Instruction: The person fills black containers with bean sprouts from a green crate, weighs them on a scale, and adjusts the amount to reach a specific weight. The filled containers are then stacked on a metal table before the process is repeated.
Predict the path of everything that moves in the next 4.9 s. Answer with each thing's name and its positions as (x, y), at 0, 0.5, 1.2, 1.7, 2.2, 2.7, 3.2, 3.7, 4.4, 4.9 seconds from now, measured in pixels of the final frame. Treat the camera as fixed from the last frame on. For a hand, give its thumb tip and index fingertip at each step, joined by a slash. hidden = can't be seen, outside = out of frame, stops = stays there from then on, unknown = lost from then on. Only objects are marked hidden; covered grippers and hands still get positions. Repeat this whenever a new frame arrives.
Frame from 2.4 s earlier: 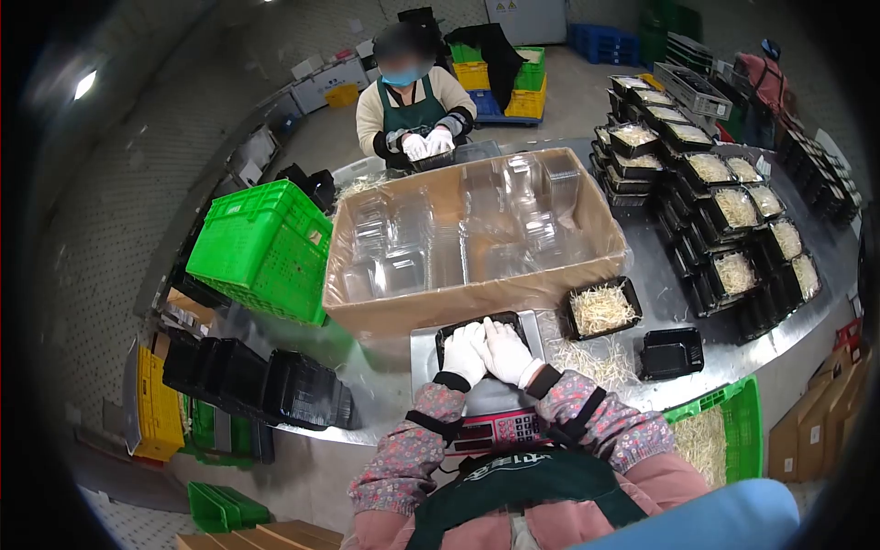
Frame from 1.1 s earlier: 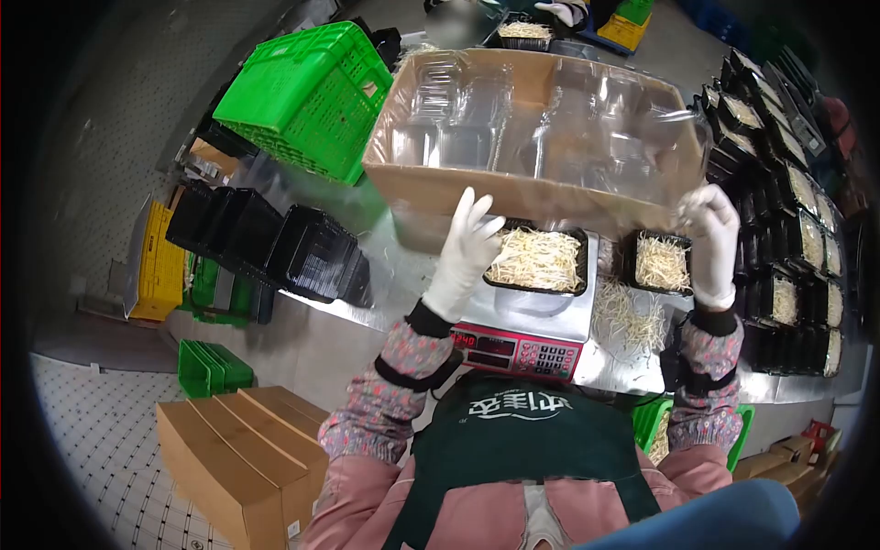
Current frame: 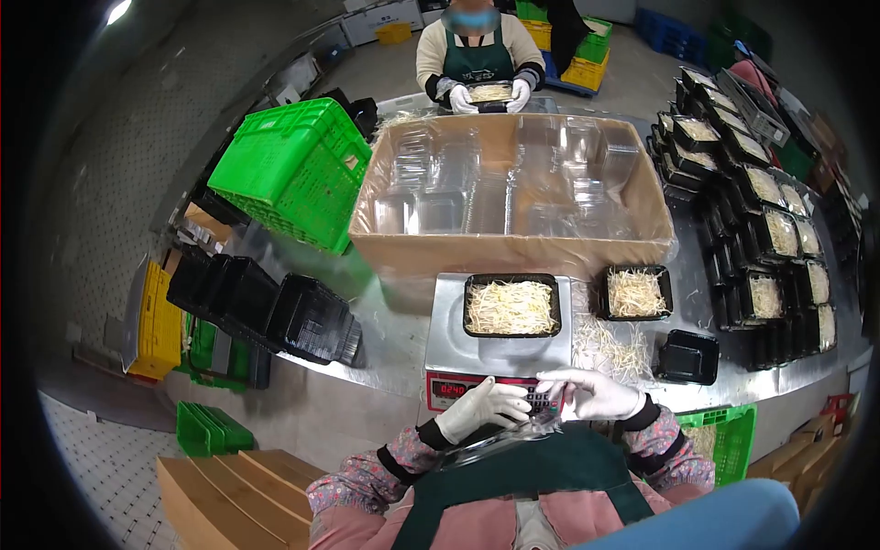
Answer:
black container of bean sprouts: (512, 307) (512, 307) (511, 311) (516, 307) (633, 358) (773, 291) stops
clear plastic lid: (506, 430) (512, 309) (511, 309) (518, 306) (636, 357) (775, 289) stops
black container of bean sprouts: (635, 293) (635, 293) (635, 293) (635, 293) (635, 293) (635, 293) (638, 293) (539, 262) (503, 293) (537, 310)
left hand: (492, 375)/(527, 395) (473, 323)/(479, 316) (470, 295)/(468, 288) (473, 333)/(468, 329) (587, 331)/(588, 317) (615, 309)/(601, 286) (612, 304)/(607, 298) (498, 289)/(495, 277) (458, 313)/(464, 297) (496, 319)/(507, 306)
right hand: (563, 409)/(541, 381) (544, 322)/(553, 304) (531, 278)/(552, 282) (555, 331)/(564, 332) (667, 351)/(671, 337) (779, 302)/(782, 314) (771, 343)/(768, 336) (643, 331)/(651, 313) (574, 355)/(599, 330) (652, 513)/(670, 508)

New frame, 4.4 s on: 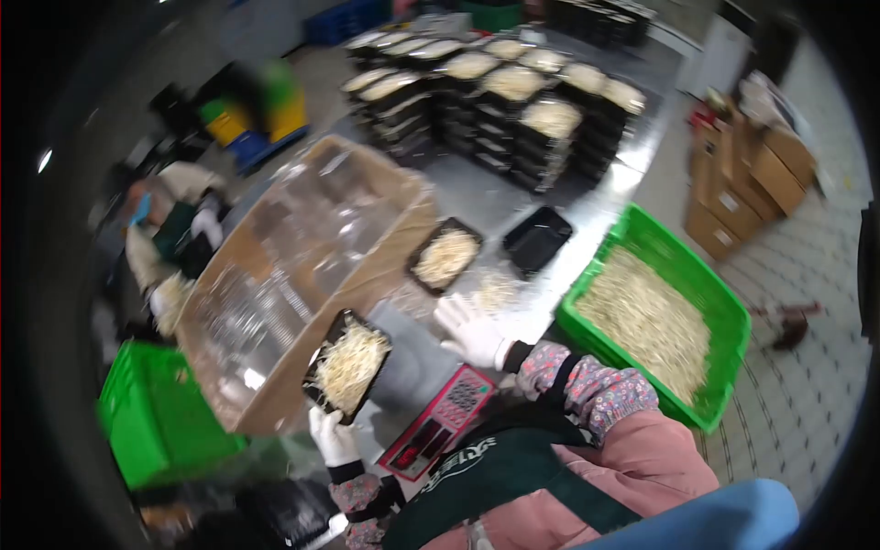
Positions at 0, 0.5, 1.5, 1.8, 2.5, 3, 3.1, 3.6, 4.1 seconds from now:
black container of bean sprouts: (346, 366) (383, 345) (408, 350) stops
left hand: (334, 414)/(326, 399) (365, 386)/(362, 369) (637, 328)/(640, 284) (616, 343)/(632, 303) (600, 316)/(610, 313) (638, 326)/(628, 303) (635, 318)/(619, 301) (653, 311)/(642, 306) (652, 320)/(649, 286)
right hand: (443, 346)/(439, 310) (645, 356)/(653, 337) (656, 332)/(663, 301) (635, 346)/(638, 313) (647, 346)/(640, 331) (691, 329)/(699, 324) (690, 328)/(700, 330) (649, 343)/(665, 317) (676, 344)/(683, 308)

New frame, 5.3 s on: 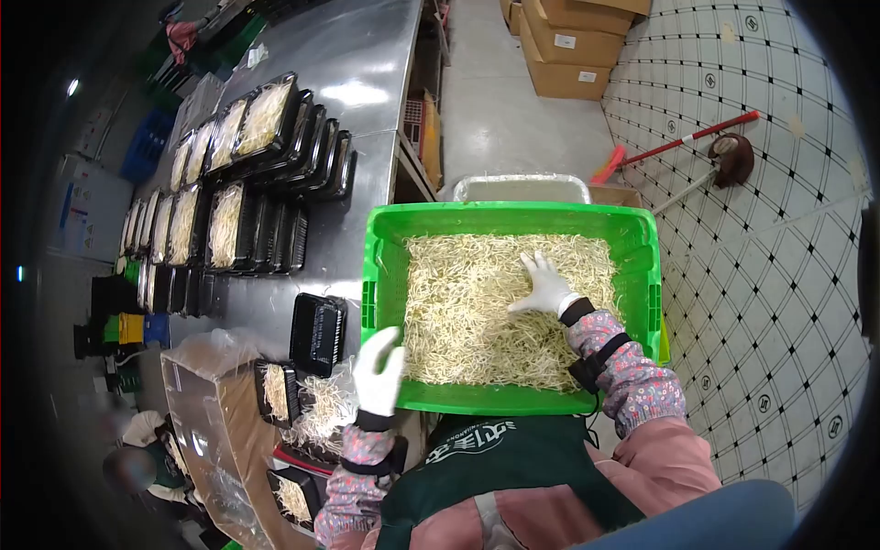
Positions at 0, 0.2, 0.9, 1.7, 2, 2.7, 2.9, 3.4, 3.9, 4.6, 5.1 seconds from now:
black plastic container: (319, 333) (319, 333) (292, 331) (486, 322) (499, 328) (438, 312) (457, 306) (460, 314) (344, 325) (270, 394) (269, 393)
left hand: (399, 355)/(390, 336) (315, 376)/(292, 370) (291, 370)/(278, 363) (434, 346)/(425, 321) (448, 348)/(441, 322) (410, 351)/(399, 326) (415, 352)/(403, 326) (417, 350)/(405, 322) (321, 388)/(307, 370) (283, 412)/(255, 417) (444, 369)/(449, 311)
right hand: (510, 313)/(522, 257) (499, 342)/(499, 281) (532, 289)/(523, 270) (511, 309)/(510, 274) (466, 364)/(453, 336) (444, 350)/(439, 311) (442, 366)/(440, 357) (436, 355)/(420, 330) (507, 265)/(494, 244) (566, 270)/(568, 255) (526, 315)/(541, 270)

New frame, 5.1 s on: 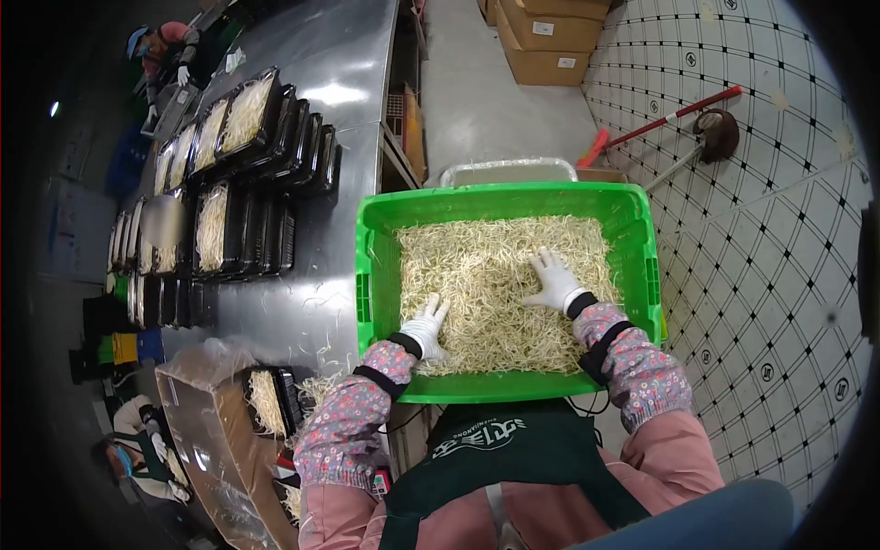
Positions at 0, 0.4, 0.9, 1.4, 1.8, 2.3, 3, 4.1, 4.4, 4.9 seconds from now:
left hand: (445, 359)/(446, 299) (458, 339)/(467, 299) (458, 359)/(471, 318) (449, 355)/(478, 334) (423, 304)/(426, 269) (377, 269)/(371, 266) (372, 301)/(364, 290) (371, 282)/(358, 275) (379, 270)/(372, 269) (378, 272)/(348, 255)
right hand: (524, 298)/(535, 252) (476, 323)/(473, 289) (496, 329)/(487, 289) (497, 348)/(476, 340) (544, 282)/(543, 242) (637, 264)/(641, 256) (658, 297)/(665, 286) (650, 259)/(656, 248) (637, 237)/(649, 237) (632, 242)/(659, 220)

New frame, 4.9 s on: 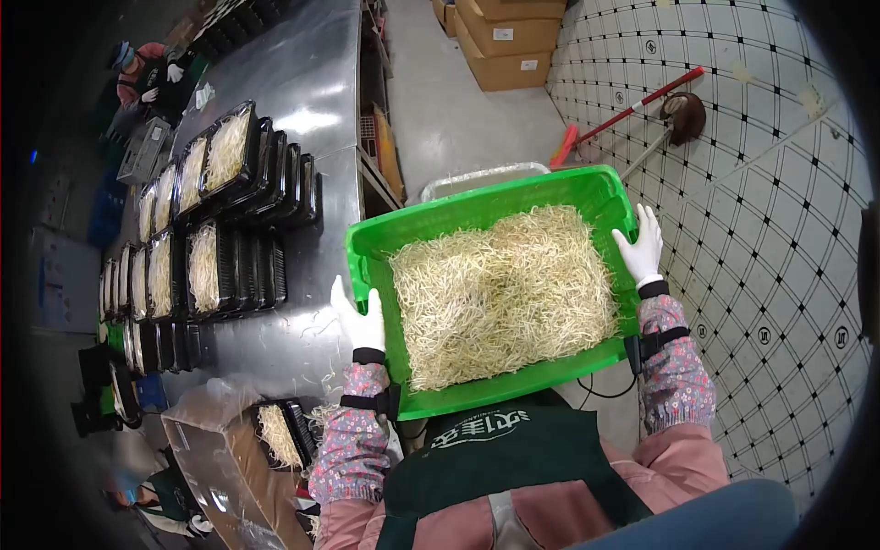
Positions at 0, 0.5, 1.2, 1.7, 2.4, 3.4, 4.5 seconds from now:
left hand: (373, 294)/(343, 281) (443, 296)/(420, 259) (458, 314)/(434, 281) (463, 372)/(445, 320) (446, 350)/(456, 324) (445, 392)/(435, 376) outside
right hand: (615, 233)/(638, 208) (458, 277)/(454, 239) (461, 287)/(458, 259) (498, 344)/(472, 305) (510, 284)/(502, 264) (498, 308)/(486, 270) (332, 495)/(305, 487)

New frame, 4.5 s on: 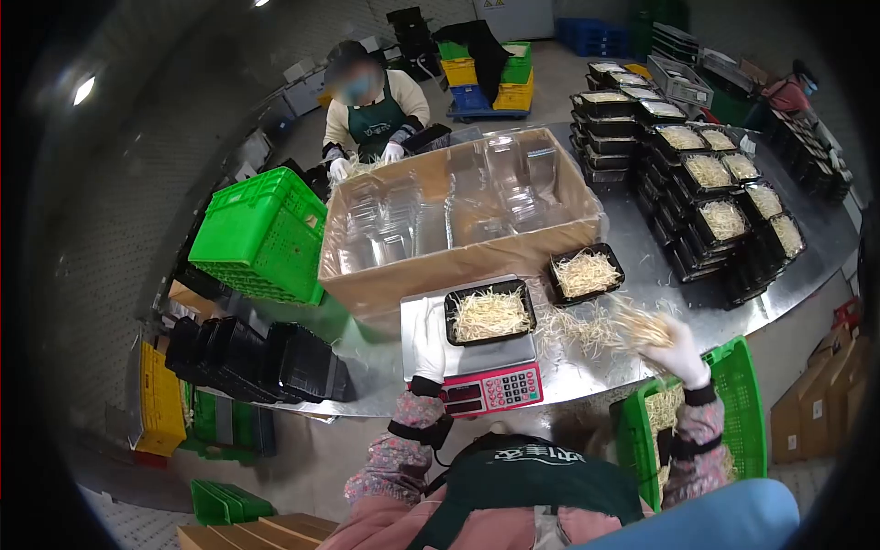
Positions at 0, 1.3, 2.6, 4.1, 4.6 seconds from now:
handful of bean sprouts: (641, 327) (564, 265) (520, 302) (506, 308) hidden
left hand: (429, 317)/(427, 300) (481, 312)/(475, 285) (474, 314)/(470, 297) (501, 326)/(482, 294) (472, 336)/(449, 292)
right hand: (644, 351)/(643, 323) (575, 266)/(575, 257) (525, 304)/(528, 298) (526, 301)/(528, 299) (589, 279)/(592, 273)

